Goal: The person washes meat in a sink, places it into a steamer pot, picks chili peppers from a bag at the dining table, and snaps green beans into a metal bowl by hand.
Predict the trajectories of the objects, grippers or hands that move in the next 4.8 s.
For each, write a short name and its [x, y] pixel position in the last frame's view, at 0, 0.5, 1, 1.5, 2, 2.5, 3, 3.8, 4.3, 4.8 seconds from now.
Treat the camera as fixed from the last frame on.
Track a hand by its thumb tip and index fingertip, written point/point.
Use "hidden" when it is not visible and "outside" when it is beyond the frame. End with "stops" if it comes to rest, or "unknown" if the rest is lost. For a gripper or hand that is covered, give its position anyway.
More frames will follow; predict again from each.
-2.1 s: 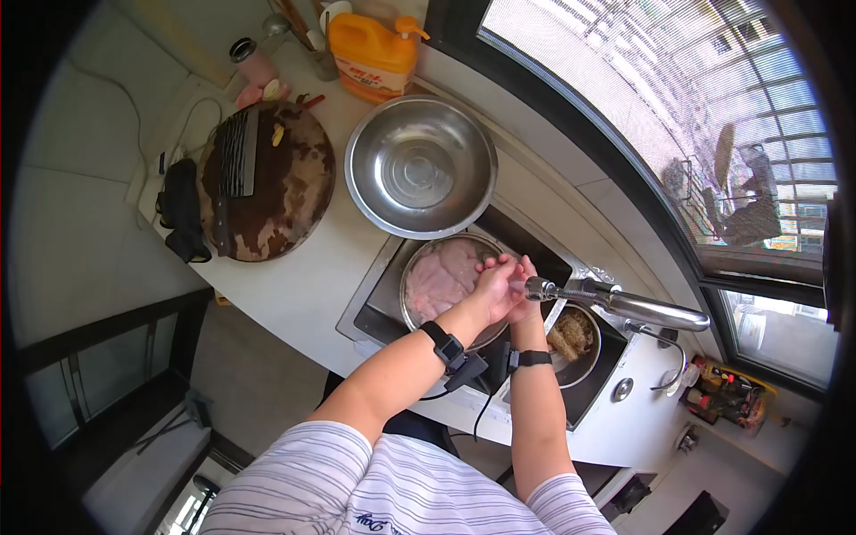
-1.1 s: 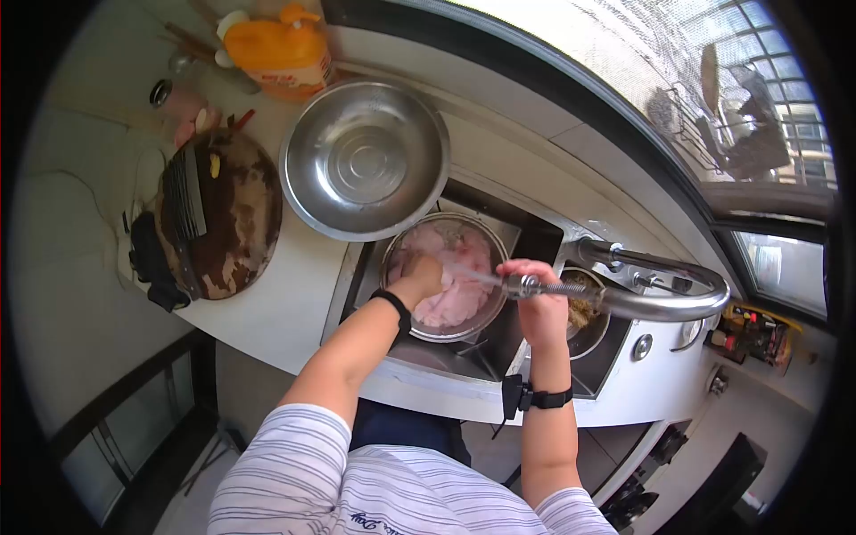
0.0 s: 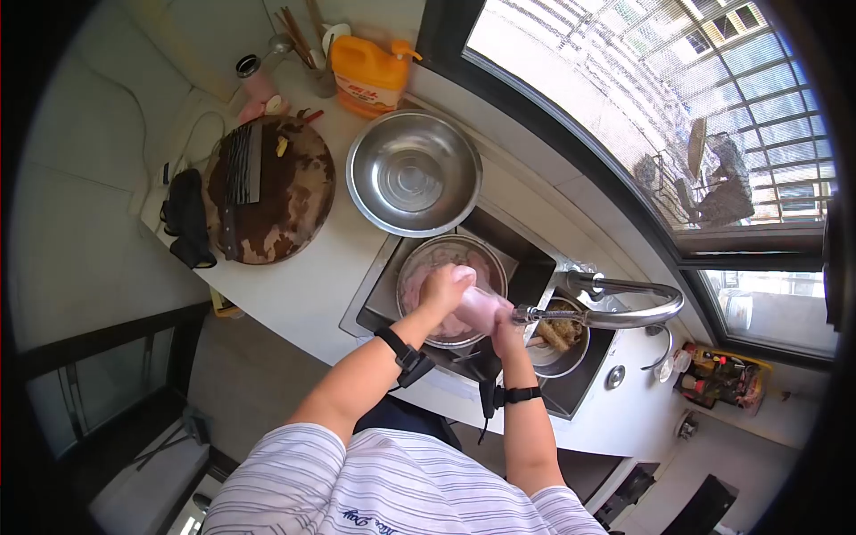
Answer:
large pink slab of raw meat: [475, 304] [476, 330] [500, 345] [499, 337] [448, 304] [465, 302] [474, 300] [464, 307] [489, 344] [461, 392]
left hand: [473, 279]/[462, 275] [485, 310]/[493, 316] [463, 292]/[465, 292] [453, 273]/[461, 281] [461, 299]/[459, 295] [473, 310]/[471, 306] [477, 286]/[491, 303] [455, 282]/[464, 290] [470, 301]/[477, 302] [442, 293]/[444, 295]
right hand: [492, 312]/[486, 299] [485, 334]/[479, 320] [535, 363]/[528, 347] [571, 356]/[565, 342] [477, 320]/[477, 310] [493, 285]/[486, 287] [475, 286]/[483, 295] [490, 315]/[487, 309] [509, 358]/[501, 350] [656, 364]/[640, 334]

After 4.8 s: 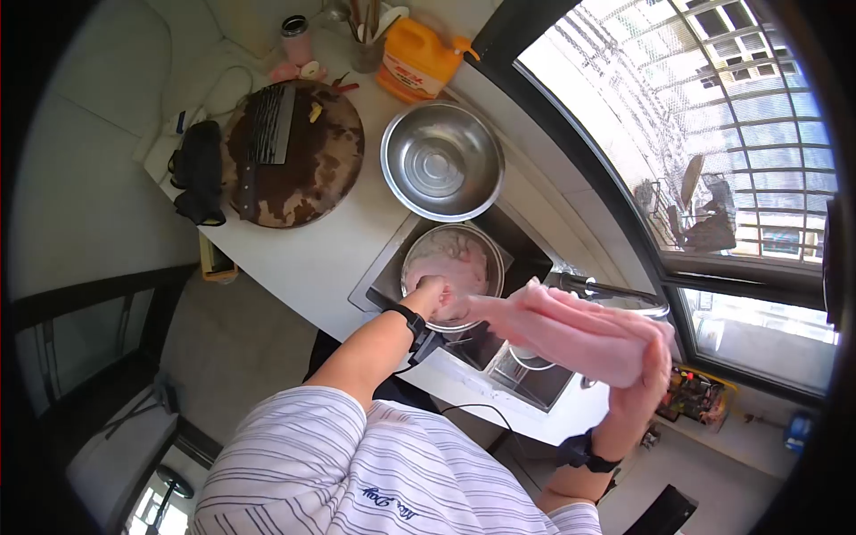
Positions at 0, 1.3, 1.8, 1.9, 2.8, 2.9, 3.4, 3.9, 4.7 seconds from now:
large pink slab of raw meat: [568, 333] [486, 301] [491, 293] [482, 300] [473, 298] [473, 293] [465, 286] [543, 284] [487, 176]
left hand: [444, 278]/[446, 280] [487, 273]/[495, 288] [506, 298]/[510, 297] [493, 311]/[498, 308] [499, 275]/[517, 293] [500, 269]/[518, 290] [499, 295]/[501, 282] [558, 284]/[565, 263] [494, 161]/[503, 152]
right hand: [660, 342]/[646, 320] [479, 336]/[487, 338] [505, 291]/[509, 281] [505, 281]/[493, 274] [487, 279]/[464, 275] [492, 281]/[472, 275] [491, 297]/[489, 292] [540, 314]/[552, 296] [526, 293]/[540, 279]

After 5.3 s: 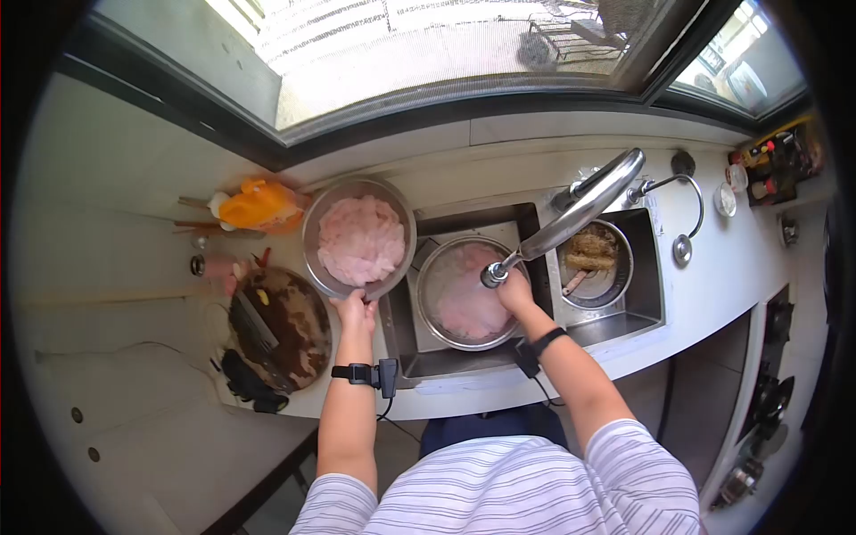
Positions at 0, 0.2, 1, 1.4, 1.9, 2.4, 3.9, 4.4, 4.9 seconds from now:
long pink strip of raw meat: [471, 300] [475, 298] [494, 313] [523, 316] [479, 293] [486, 291] [540, 303] [511, 299] [476, 297]
left hand: [363, 291]/[340, 286] [375, 286]/[354, 288] [472, 292]/[490, 292] [460, 279]/[471, 278] [471, 294]/[466, 284] [480, 311]/[476, 294] [460, 283]/[462, 280] [477, 298]/[476, 291] [453, 278]/[464, 268]
right hand: [498, 279]/[496, 270] [488, 276]/[487, 268] [470, 334]/[475, 330] [516, 360]/[526, 352] [482, 298]/[480, 294] [474, 276]/[456, 284] [512, 303]/[505, 292] [487, 302]/[491, 294] [473, 335]/[466, 324]

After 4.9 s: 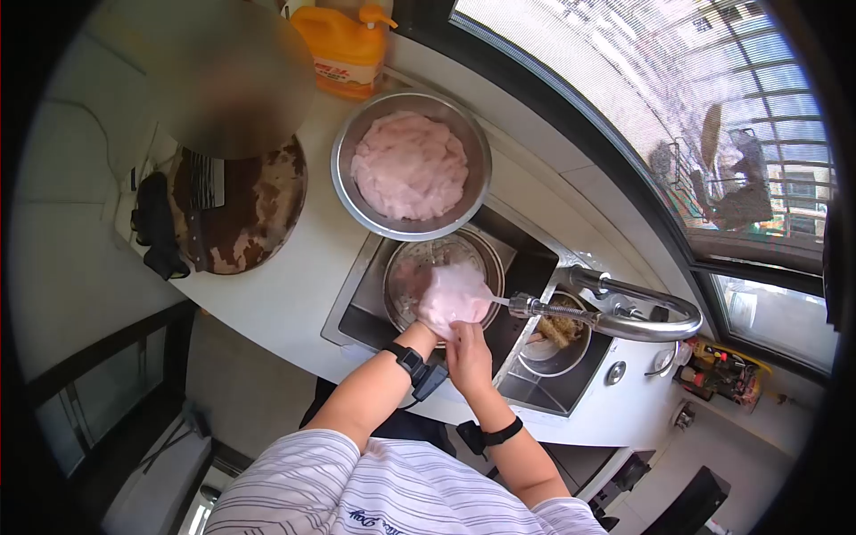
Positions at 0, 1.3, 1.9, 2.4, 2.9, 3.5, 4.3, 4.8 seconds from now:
long pink strip of raw meat: [453, 296] [445, 288] [431, 282] [456, 310] [503, 348] [517, 345] [628, 387] [449, 156]
left hand: [460, 271]/[475, 268] [459, 275]/[461, 271] [472, 300]/[468, 295] [481, 347]/[484, 334] [488, 299]/[500, 306] [441, 285]/[443, 283] [398, 304]/[400, 295] [390, 304]/[392, 295]
right hand: [455, 341]/[457, 327] [453, 321]/[455, 308] [463, 311]/[469, 293] [472, 330]/[477, 317] [511, 367]/[510, 358] [565, 390]/[561, 354] unknown

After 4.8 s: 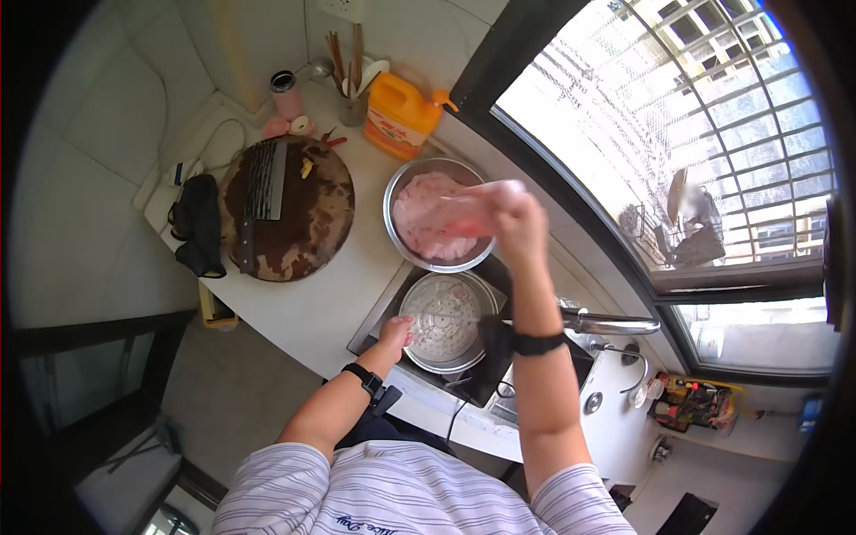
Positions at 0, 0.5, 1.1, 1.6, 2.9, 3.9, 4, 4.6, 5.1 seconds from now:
perforated steel steamer basket: [448, 321] [447, 321] [441, 324] [442, 328] [437, 243] [463, 166] [471, 164] [475, 198] [476, 305]
long pink strip of raw meat: [475, 210] [449, 220] stops
left hand: [410, 326]/[411, 319] [404, 323]/[405, 317] [411, 326]/[400, 315] [421, 343]/[406, 325] [396, 332]/[403, 331] [412, 246]/[379, 185] [418, 243]/[390, 181] [427, 246]/[386, 192] [443, 350]/[450, 300]
right hand: [494, 213]/[498, 201] [504, 311]/[496, 305] [459, 301]/[454, 281] [459, 356]/[459, 341] [455, 295]/[478, 265] [449, 212]/[476, 196] [433, 205]/[453, 193] [482, 288]/[485, 280] [517, 349]/[538, 339]

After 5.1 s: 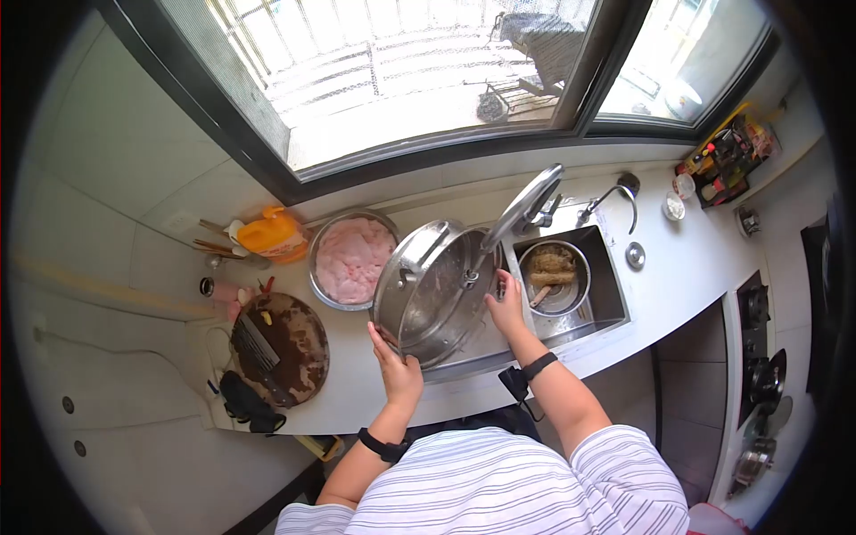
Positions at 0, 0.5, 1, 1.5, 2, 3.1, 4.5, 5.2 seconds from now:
perforated steel steamer basket: [435, 294] [490, 307] [496, 306] [474, 316] [472, 310] [472, 289] [472, 313] [577, 298]
left hand: [405, 356]/[367, 325] [447, 344]/[451, 335] [440, 308]/[439, 300] [495, 318]/[488, 316] [375, 287]/[369, 278] [431, 298]/[428, 275] [438, 349]/[449, 345] [535, 351]/[546, 360]
right hand: [491, 296]/[498, 274] [542, 326]/[544, 310] [543, 328]/[541, 313] [525, 335]/[523, 320] [520, 322]/[520, 310] [521, 281]/[524, 249] [501, 325]/[506, 301] [565, 330]/[578, 313]

